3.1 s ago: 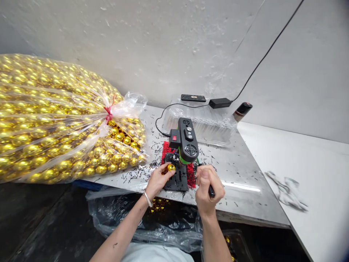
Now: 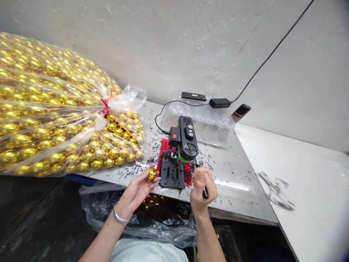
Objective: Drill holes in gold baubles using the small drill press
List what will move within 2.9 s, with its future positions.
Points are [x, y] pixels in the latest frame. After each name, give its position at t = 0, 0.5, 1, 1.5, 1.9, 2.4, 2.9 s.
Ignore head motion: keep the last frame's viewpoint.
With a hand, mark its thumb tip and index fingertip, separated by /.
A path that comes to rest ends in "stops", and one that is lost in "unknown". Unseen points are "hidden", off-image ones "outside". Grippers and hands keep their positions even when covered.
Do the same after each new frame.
gold bauble: [152, 174] [166, 168] [175, 169] [174, 170] [175, 169] [171, 172] hidden
drill press lever with black grip: [205, 193] [204, 193] [204, 193] [195, 196] [190, 193] [210, 189] [206, 192]
left hand: [151, 171]/[156, 165] [169, 169]/[166, 162] [177, 172]/[175, 164] [177, 173]/[175, 165] [177, 172]/[175, 165] [174, 177]/[172, 167] [147, 196]/[152, 194]
right hand: [199, 175]/[193, 187] [198, 176]/[193, 188] [197, 177]/[193, 189] [194, 186]/[186, 190] [189, 185]/[183, 189] [204, 171]/[197, 183] [199, 174]/[195, 188]

